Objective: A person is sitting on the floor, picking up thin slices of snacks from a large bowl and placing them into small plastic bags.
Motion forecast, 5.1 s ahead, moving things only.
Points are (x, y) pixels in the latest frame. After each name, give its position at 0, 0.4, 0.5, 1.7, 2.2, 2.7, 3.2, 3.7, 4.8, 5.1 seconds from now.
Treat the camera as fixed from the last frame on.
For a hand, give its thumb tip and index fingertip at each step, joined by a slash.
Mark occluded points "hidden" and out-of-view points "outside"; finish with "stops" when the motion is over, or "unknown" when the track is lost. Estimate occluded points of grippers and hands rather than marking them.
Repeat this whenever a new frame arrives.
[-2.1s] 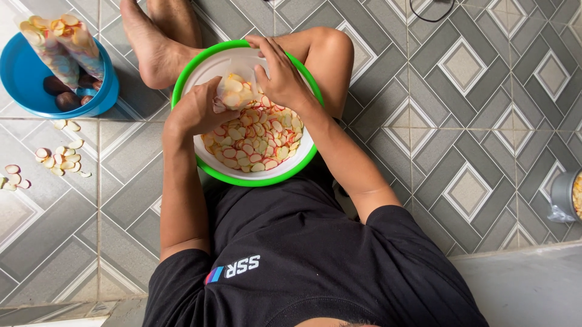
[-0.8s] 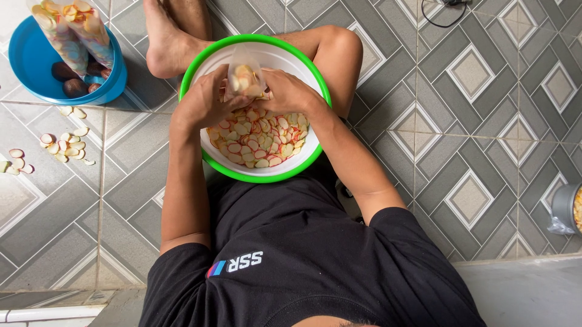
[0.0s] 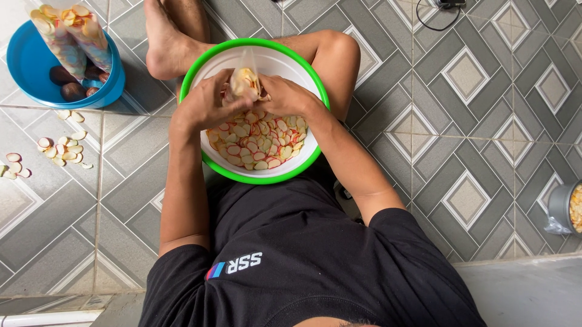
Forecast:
left hand: (244, 105)/(232, 79) (244, 107)/(233, 84) (241, 111)/(234, 79) (240, 100)/(232, 82) (246, 105)/(234, 82) (245, 104)/(225, 91) (239, 101)/(230, 86) (239, 103)/(228, 90) (241, 103)/(224, 91) (240, 101)/(229, 87)
right hand: (252, 107)/(258, 94) (254, 106)/(257, 94) (254, 111)/(257, 94) (245, 104)/(258, 91) (241, 103)/(249, 86) (257, 105)/(256, 93) (269, 103)/(263, 96) (270, 107)/(262, 107) (273, 62)/(262, 49) (272, 108)/(264, 100)

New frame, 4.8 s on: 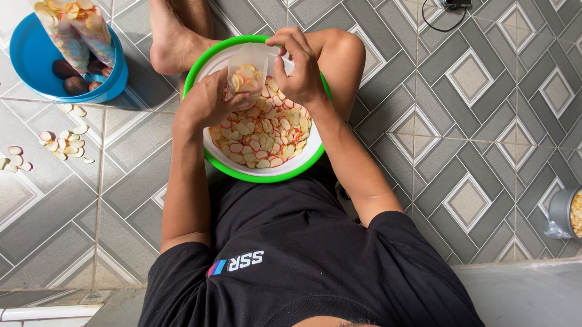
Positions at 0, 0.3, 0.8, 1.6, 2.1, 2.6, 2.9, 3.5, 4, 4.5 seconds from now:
clear plastic bag of snack slices: (246, 75) (246, 74) (246, 74) (245, 74) (243, 71) (241, 62) stops
left hand: (246, 101)/(229, 88) (245, 99)/(235, 84) (246, 99)/(232, 86) (244, 101)/(232, 86) (242, 94)/(231, 80) (241, 86)/(231, 69) (240, 87)/(229, 71) stops
right hand: (279, 59)/(268, 46) (277, 106)/(270, 97) (279, 105)/(276, 106) (274, 51)/(267, 48) (282, 53)/(266, 37) (274, 94)/(268, 88) (276, 97)/(270, 94) (277, 99)/(273, 100) (271, 78)/(267, 77) (263, 46)/(259, 41)

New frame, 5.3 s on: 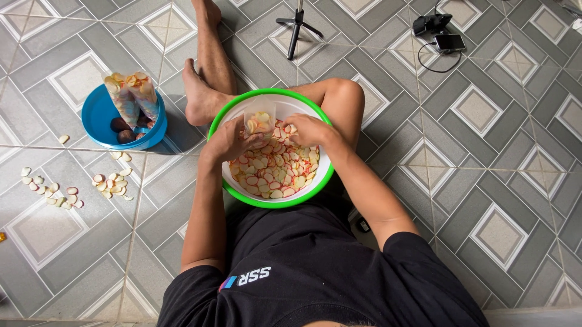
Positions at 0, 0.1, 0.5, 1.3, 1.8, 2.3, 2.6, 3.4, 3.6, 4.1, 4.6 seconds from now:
right hand: (292, 137)/(285, 129) (291, 143)/(285, 135) (297, 144)/(288, 139) (291, 136)/(286, 137) (291, 122)/(282, 123) (285, 121)/(270, 110) (292, 121)/(280, 113) (297, 141)/(288, 136) stops

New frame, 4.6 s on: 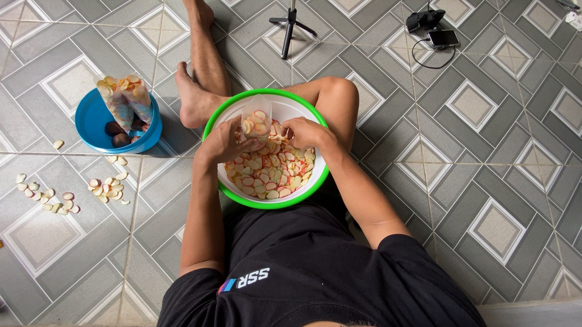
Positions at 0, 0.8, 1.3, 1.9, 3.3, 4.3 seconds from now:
right hand: (294, 141)/(285, 137) (292, 139)/(286, 137) (288, 133)/(281, 131) (284, 113)/(269, 99) (286, 143)/(282, 144) (280, 120)/(266, 102)

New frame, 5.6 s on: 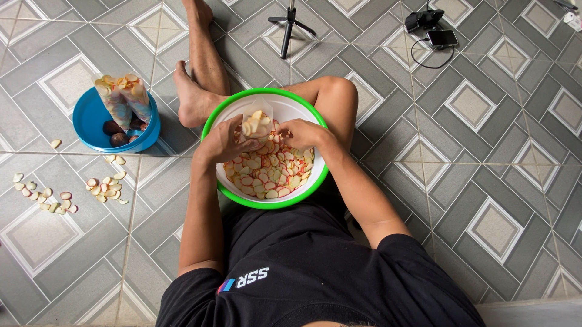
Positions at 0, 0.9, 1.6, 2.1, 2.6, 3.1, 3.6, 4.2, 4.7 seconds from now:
clear plastic bag of snack slices: (257, 123) (257, 123) (256, 123) (256, 123) (256, 125) (255, 123) (254, 122) (242, 127) (238, 131)
left hand: (255, 145)/(241, 132) (255, 145)/(242, 134) (258, 145)/(242, 134) (255, 145)/(241, 134) (255, 146)/(242, 134) (254, 146)/(243, 132) (255, 145)/(243, 131) (245, 150)/(235, 131) (241, 150)/(232, 130)
right hand: (285, 141)/(278, 137) (291, 144)/(281, 140) (285, 127)/(277, 130) (279, 120)/(261, 104) (274, 119)/(269, 118) (281, 127)/(270, 110) (287, 144)/(281, 141) (274, 109)/(259, 108) (271, 114)/(254, 101)

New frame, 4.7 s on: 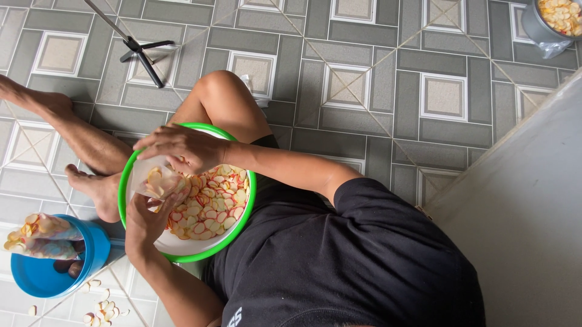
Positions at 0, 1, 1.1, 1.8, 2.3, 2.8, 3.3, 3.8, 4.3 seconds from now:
clear plastic bag of snack slices: (161, 182) (130, 201) (133, 201) (127, 186) (137, 170) (153, 172) (153, 170) (158, 168) (154, 175)
left hand: (174, 197)/(156, 183) (151, 210)/(128, 202) (151, 211)/(127, 200) (147, 202)/(124, 193) (154, 187)/(135, 174) (167, 195)/(148, 181) (166, 190)/(148, 176) (175, 188)/(153, 181) (168, 191)/(148, 182)
right hand: (171, 155)/(138, 159) (196, 132)/(172, 113) (199, 130)/(173, 113) (189, 120)/(185, 117) (160, 141)/(144, 132) (159, 140)/(145, 144) (184, 162)/(177, 166) (187, 161)/(184, 160) (129, 143)/(123, 136)

